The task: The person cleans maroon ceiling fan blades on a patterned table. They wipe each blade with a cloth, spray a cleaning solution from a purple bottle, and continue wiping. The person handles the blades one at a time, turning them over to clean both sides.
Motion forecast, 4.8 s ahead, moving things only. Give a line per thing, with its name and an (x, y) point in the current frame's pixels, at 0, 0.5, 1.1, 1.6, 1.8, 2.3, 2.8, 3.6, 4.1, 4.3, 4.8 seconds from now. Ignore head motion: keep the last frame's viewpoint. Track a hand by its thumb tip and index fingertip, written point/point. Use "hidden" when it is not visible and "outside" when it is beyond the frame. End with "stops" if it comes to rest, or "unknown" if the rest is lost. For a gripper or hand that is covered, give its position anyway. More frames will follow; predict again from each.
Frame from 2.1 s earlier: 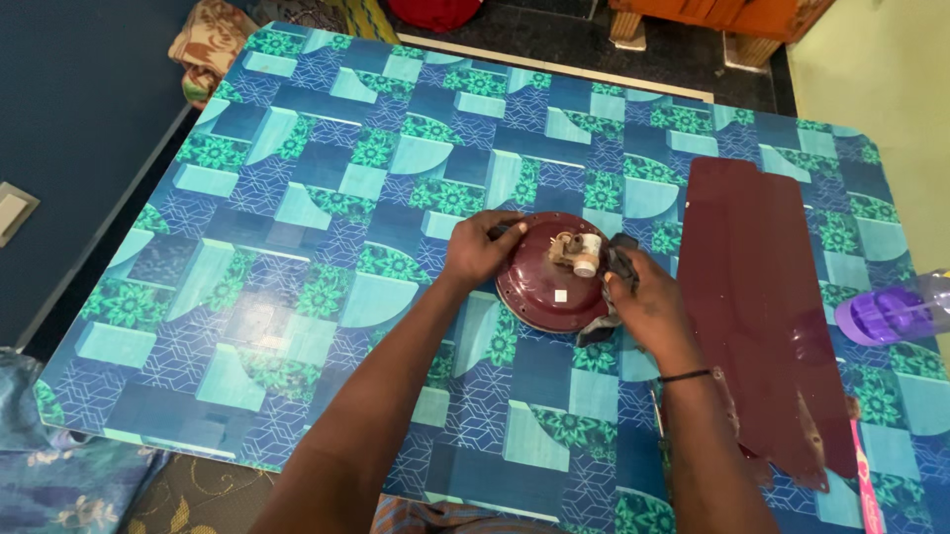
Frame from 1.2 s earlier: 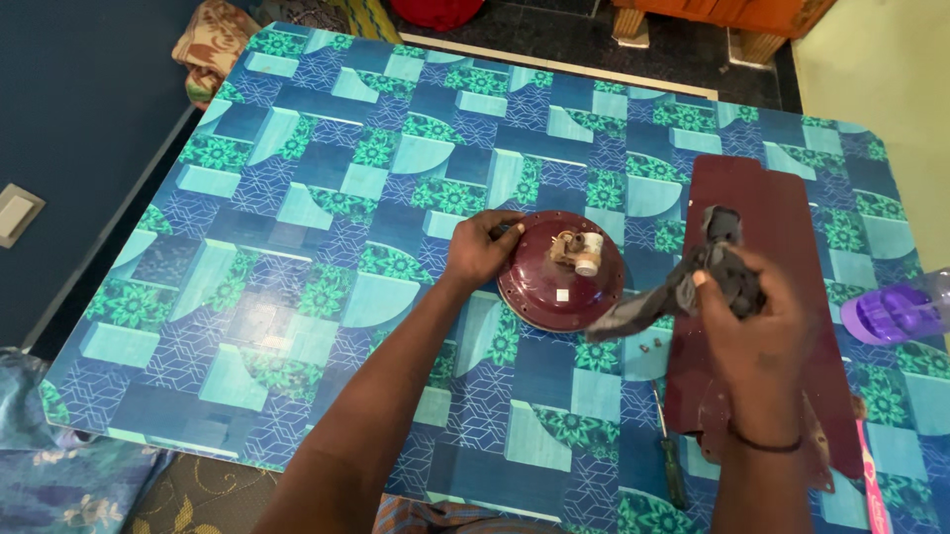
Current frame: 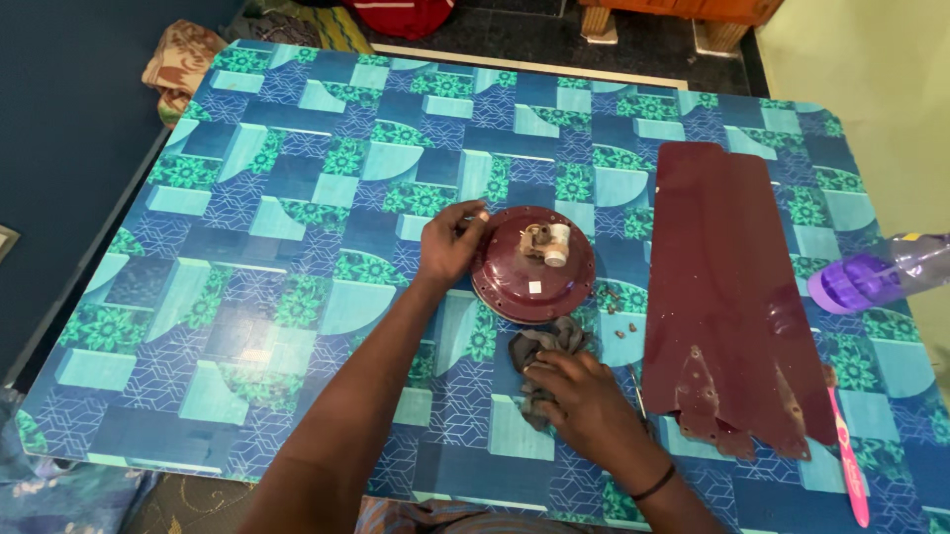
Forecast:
dark grey cloth: (542, 360) (670, 317) (733, 315) (739, 305) (739, 305) (730, 330) (743, 267) (794, 288) (765, 306) (719, 328) (735, 311)
maroon fan blade with gold emblem: (690, 289) (690, 289) (697, 282) (695, 279) (701, 281) (717, 263) (746, 221) (769, 261) (755, 247) (744, 251) (748, 253)
left hand: (483, 217)/(479, 204) (624, 269)/(627, 225) (707, 260)/(695, 236) (683, 238)/(669, 222) (701, 248)/(705, 236) (694, 236)/(698, 237) (696, 224)/(745, 245) (708, 234)/(777, 273) (697, 224)/(764, 255) (690, 223)/(746, 245) (696, 217)/(759, 248)
right hand: (546, 412)/(531, 370) (671, 339)/(677, 307) (744, 293)/(762, 268) (737, 305)/(755, 274) (735, 306)/(754, 275) (718, 351)/(732, 316) (729, 284)/(741, 250) (825, 295)/(839, 251) (733, 329)/(748, 307) (700, 363)/(710, 349) (718, 341)/(740, 307)

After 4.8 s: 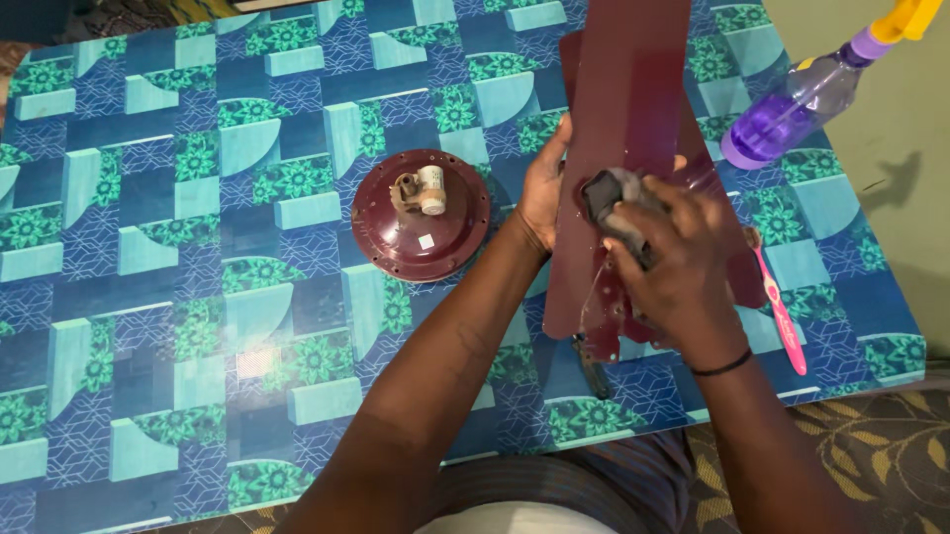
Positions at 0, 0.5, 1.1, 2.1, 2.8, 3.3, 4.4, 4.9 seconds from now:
dark grey cloth: (617, 211) (595, 157) (591, 175) (705, 172) (645, 187) (580, 211) outside (577, 138)
maroon fan blade with gold emblem: (625, 141) (633, 138) (624, 132) (631, 152) (616, 134) (599, 134) (627, 167) (614, 153)
left hand: (564, 115)/(636, 132) (565, 131)/(615, 144) (559, 120)/(605, 156) (578, 136)/(587, 126) (627, 127)/(639, 141) (549, 127)/(625, 124) (574, 162)/(661, 167) (550, 135)/(617, 132)
right hand: (610, 247)/(619, 206) (608, 186)/(606, 157) (609, 209)/(600, 184) (689, 192)/(701, 166) (629, 206)/(652, 175) (590, 231)/(593, 197) outside (599, 156)/(587, 146)

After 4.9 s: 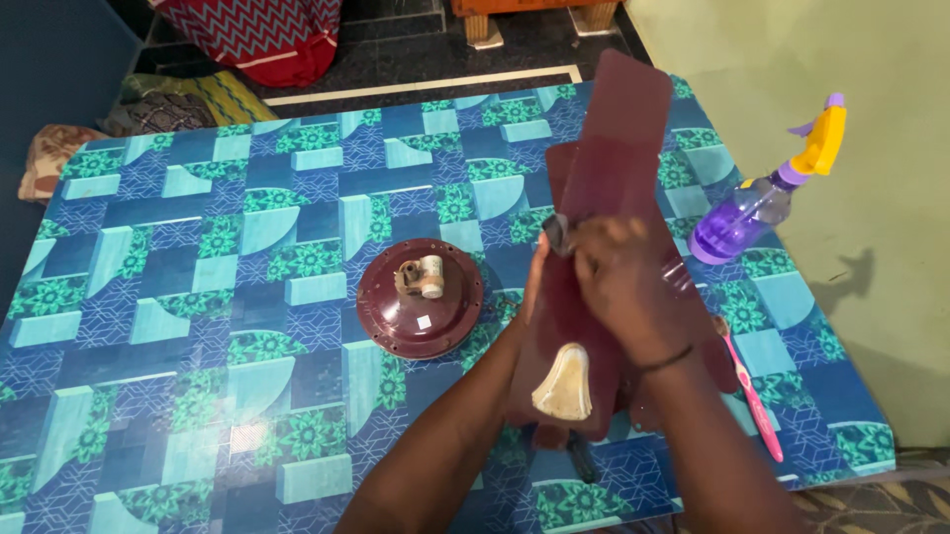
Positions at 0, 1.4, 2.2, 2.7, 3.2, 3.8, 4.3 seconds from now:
dark grey cloth: (564, 234) (657, 116) (654, 242) (633, 191) (620, 335) (659, 321) (616, 335)
maroon fan blade with gold emblem: (597, 245) (617, 240) (629, 257) (607, 246) (599, 219) (583, 229) (579, 219)
left hand: (541, 227)/(599, 227) (556, 255)/(600, 256) (558, 263)/(596, 268) (550, 243)/(590, 251) (540, 218)/(582, 219) (516, 225)/(605, 225) (524, 213)/(614, 209)
right hand: (583, 250)/(572, 241) (693, 122)/(680, 113) (682, 252)/(674, 233) (663, 200)/(656, 181) (647, 342)/(637, 317) (649, 328)/(659, 306) (628, 346)/(627, 325)

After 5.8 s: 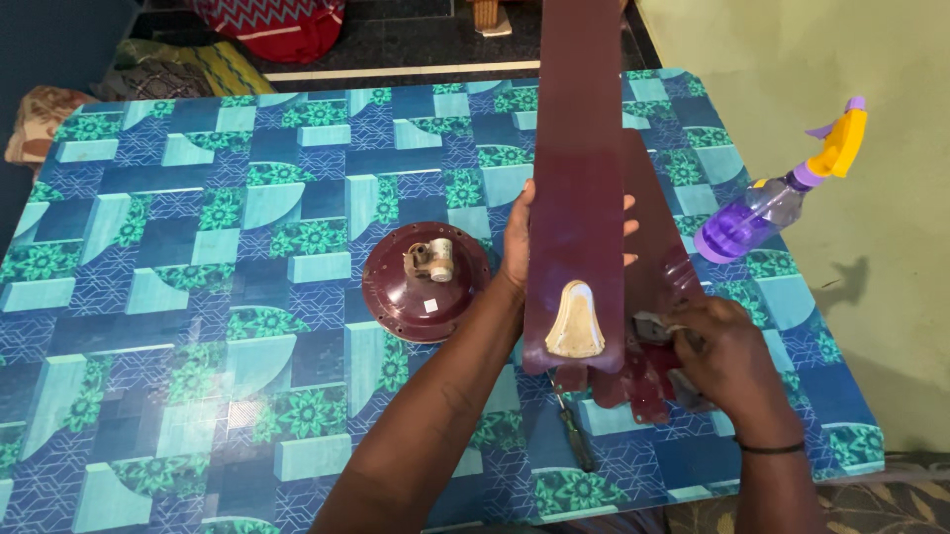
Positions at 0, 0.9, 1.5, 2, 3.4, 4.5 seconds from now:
maroon fan blade with gold emblem: (579, 181) (587, 192) (591, 189) (588, 179) (575, 161) (569, 160)
purple spray bottle with yellow head: (757, 215) (757, 215) (755, 205) (751, 252) (701, 387) (790, 262)
left hand: (525, 181)/(608, 177) (533, 191)/(617, 192) (538, 186)/(621, 190) (530, 184)/(616, 185) (513, 168)/(609, 162) (509, 167)/(606, 157)
right hand: (676, 336)/(670, 318) (756, 257)/(817, 230) (758, 163)/(802, 126) (759, 195)/(777, 140) (687, 319)/(683, 252) (822, 189)/(858, 148)

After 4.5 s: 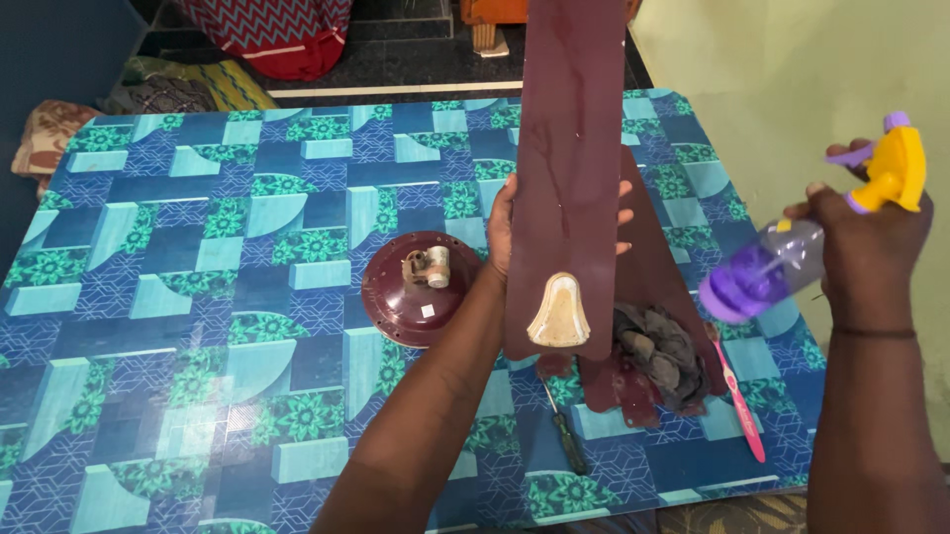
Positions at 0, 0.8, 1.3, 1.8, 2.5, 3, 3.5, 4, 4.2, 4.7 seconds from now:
dark grey cloth: (658, 353) (658, 353) (666, 333) (687, 265) (615, 114) (650, 52) (596, 195) (573, 302) (592, 285) (643, 203)
maroon fan blade with gold emblem: (568, 166) (575, 197) (573, 208) (576, 214) (603, 235) (618, 245) (608, 247) (616, 240) (621, 241) (625, 236)
purple spray bottle with yellow head: (781, 261) (764, 218) stops
left hand: (510, 172)/(604, 164) (521, 191)/(610, 186) (520, 200)/(607, 196) (524, 208)/(605, 207) (550, 228)/(624, 233) (560, 242)/(642, 257) (553, 247)/(603, 255) (556, 241)/(596, 242) (563, 239)/(593, 257) (564, 244)/(600, 255)
right hand: (813, 195)/(847, 155) (782, 184)/(823, 152) (652, 361)/(677, 294) (689, 307)/(699, 276) (634, 128)/(623, 113) (681, 73)/(671, 51) (598, 233)/(592, 210) (563, 342)/(565, 321) (593, 327)/(590, 302) (651, 236)/(654, 214)

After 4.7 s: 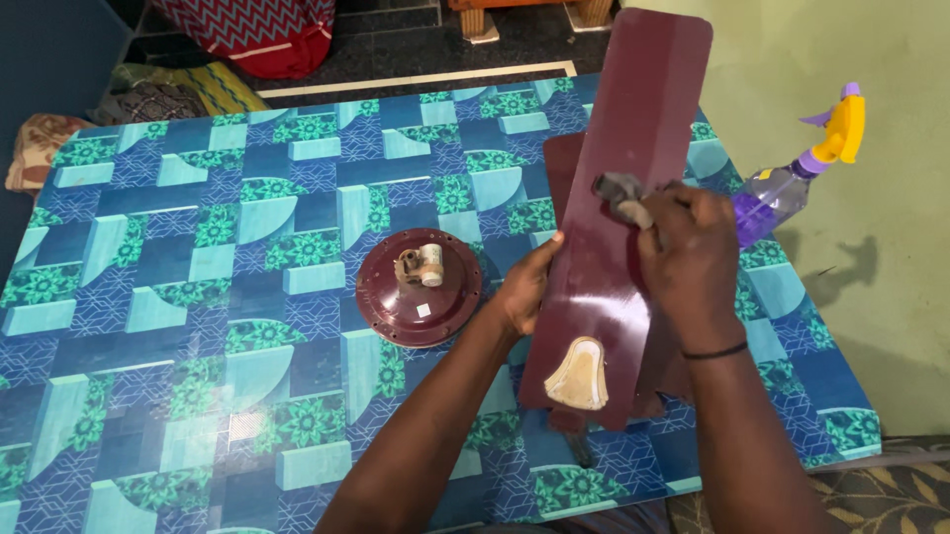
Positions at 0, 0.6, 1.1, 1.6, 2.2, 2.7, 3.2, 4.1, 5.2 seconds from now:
dark grey cloth: (626, 199) (619, 172) (587, 286) (582, 345) (600, 144) (593, 194) (582, 278) (578, 186) (543, 247)
maroon fan blade with gold emblem: (620, 223) (589, 304) (581, 313) (583, 292) (584, 288) (580, 295) (589, 227) (582, 217) (549, 263)
left hand: (559, 233)/(596, 242) (529, 306)/(563, 317) (524, 306)/(556, 312) (516, 302)/(548, 307) (525, 305)/(554, 315) (521, 321)/(553, 328) (537, 232)/(547, 234) (540, 212)/(555, 214) (524, 249)/(509, 226)
right hand: (646, 223)/(648, 201) (648, 192)/(639, 175) (612, 317)/(605, 294) (604, 370)/(598, 344) (629, 162)/(625, 147) (619, 225)/(614, 199) (597, 300)/(593, 278) (603, 198)/(598, 182) (564, 267)/(557, 249)

